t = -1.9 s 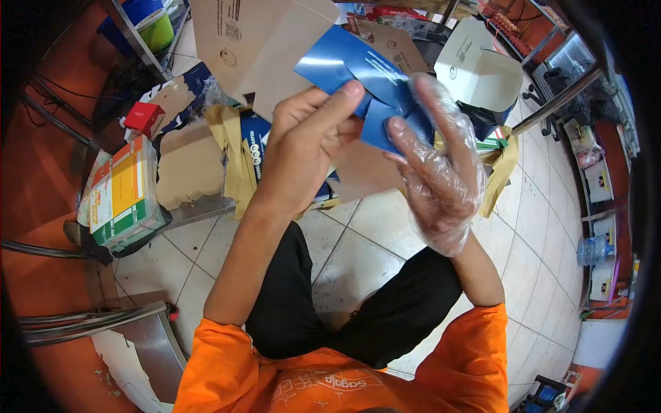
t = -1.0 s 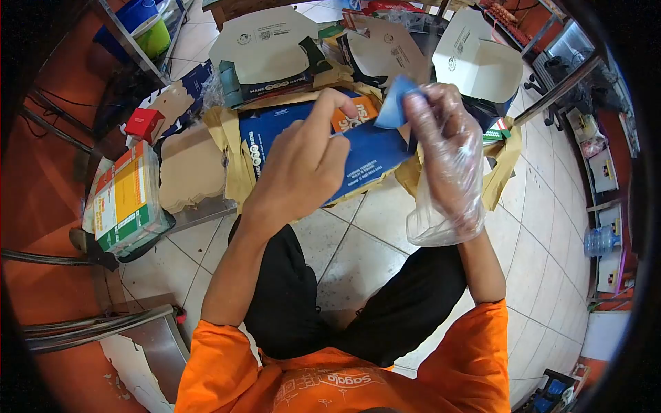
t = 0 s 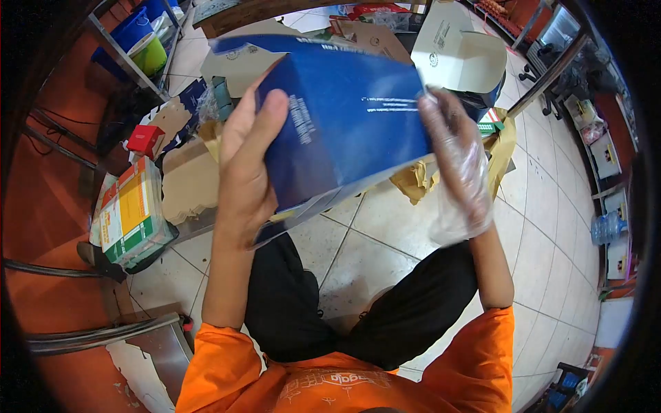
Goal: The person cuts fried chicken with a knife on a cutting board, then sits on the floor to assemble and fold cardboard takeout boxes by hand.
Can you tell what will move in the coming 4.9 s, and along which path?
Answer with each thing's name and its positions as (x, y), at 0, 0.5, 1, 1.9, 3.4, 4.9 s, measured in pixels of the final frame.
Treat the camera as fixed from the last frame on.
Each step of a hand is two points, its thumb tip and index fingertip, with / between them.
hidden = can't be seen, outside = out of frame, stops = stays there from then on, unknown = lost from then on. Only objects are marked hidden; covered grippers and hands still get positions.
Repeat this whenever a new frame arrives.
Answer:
blue cardboard takeout box: (336, 129) (316, 129) (337, 176) (355, 134) (213, 85) hidden
left hand: (276, 88)/(288, 69) (255, 101)/(298, 97) (284, 105)/(304, 86) (327, 137)/(332, 92) (159, 402)/(167, 406) outside
right hand: (427, 100)/(421, 92) (329, 235)/(334, 180) (407, 177)/(411, 105) (412, 117)/(419, 99) (179, 151)/(164, 131) (152, 282)/(129, 268)

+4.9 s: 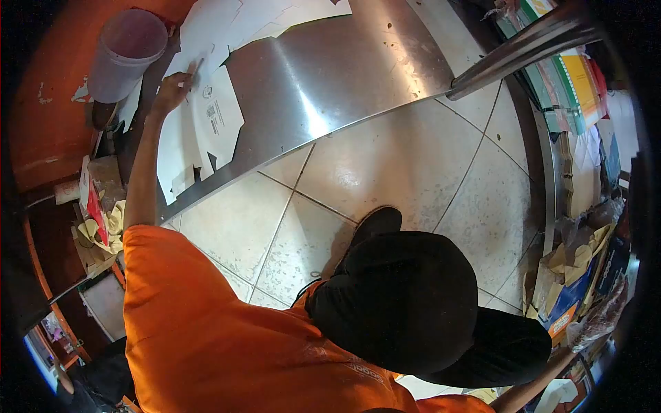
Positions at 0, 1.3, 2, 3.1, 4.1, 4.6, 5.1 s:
white, yellow, orange and green takeout box: (201, 124) hidden hidden (579, 384) hidden hidden hidden

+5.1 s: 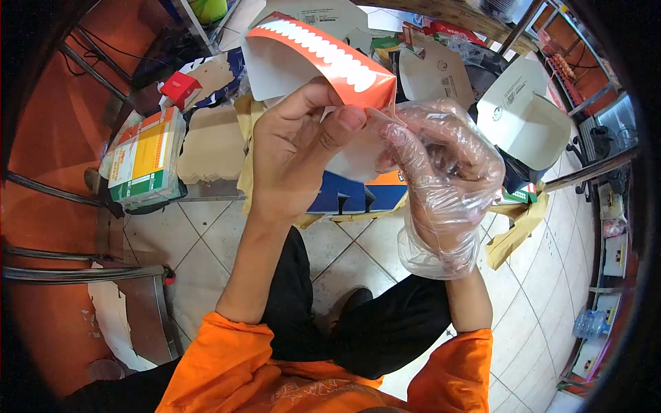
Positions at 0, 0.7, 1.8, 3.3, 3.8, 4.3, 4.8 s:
white, yellow, orange and green takeout box: (330, 98) (314, 108) (253, 102) (359, 132) (332, 194) (323, 205) (342, 194)
left hand: (353, 109)/(357, 91) (251, 88)/(255, 63) (349, 120)/(343, 101) (342, 114)/(335, 129) (328, 139)/(357, 142) (295, 106)/(311, 115) (331, 153)/(343, 145)
right hand: (383, 137)/(388, 125) (379, 136)/(396, 107) (381, 139)/(375, 138) (384, 149)/(386, 134) (366, 172)/(363, 152) (359, 168)/(365, 150) (386, 175)/(383, 163)

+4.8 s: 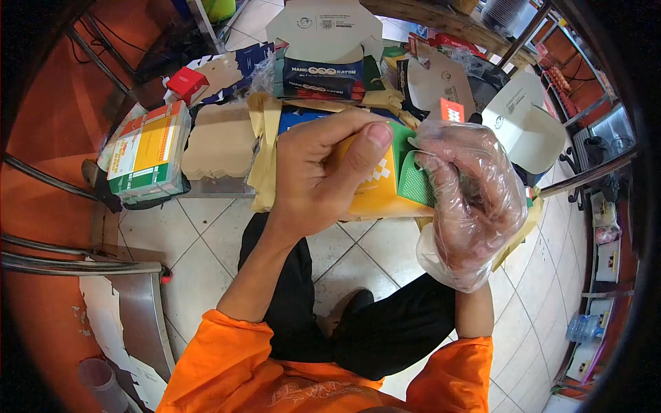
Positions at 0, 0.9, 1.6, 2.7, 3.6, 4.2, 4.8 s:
white, yellow, orange and green takeout box: (390, 176) (385, 179) (369, 209) (377, 113) (408, 121) (383, 198) (365, 208)
left hand: (387, 137)/(389, 134) (382, 157)/(384, 151) (377, 162)/(373, 167) (363, 114)/(363, 95) (424, 191)/(428, 156) (374, 177)/(353, 170) (380, 163)/(341, 171)
right hand: (427, 161)/(430, 148) (410, 183)/(422, 173) (386, 188)/(388, 146) (417, 158)/(421, 141) (417, 173)/(445, 150) (411, 163)/(420, 160) (391, 180)/(395, 169)

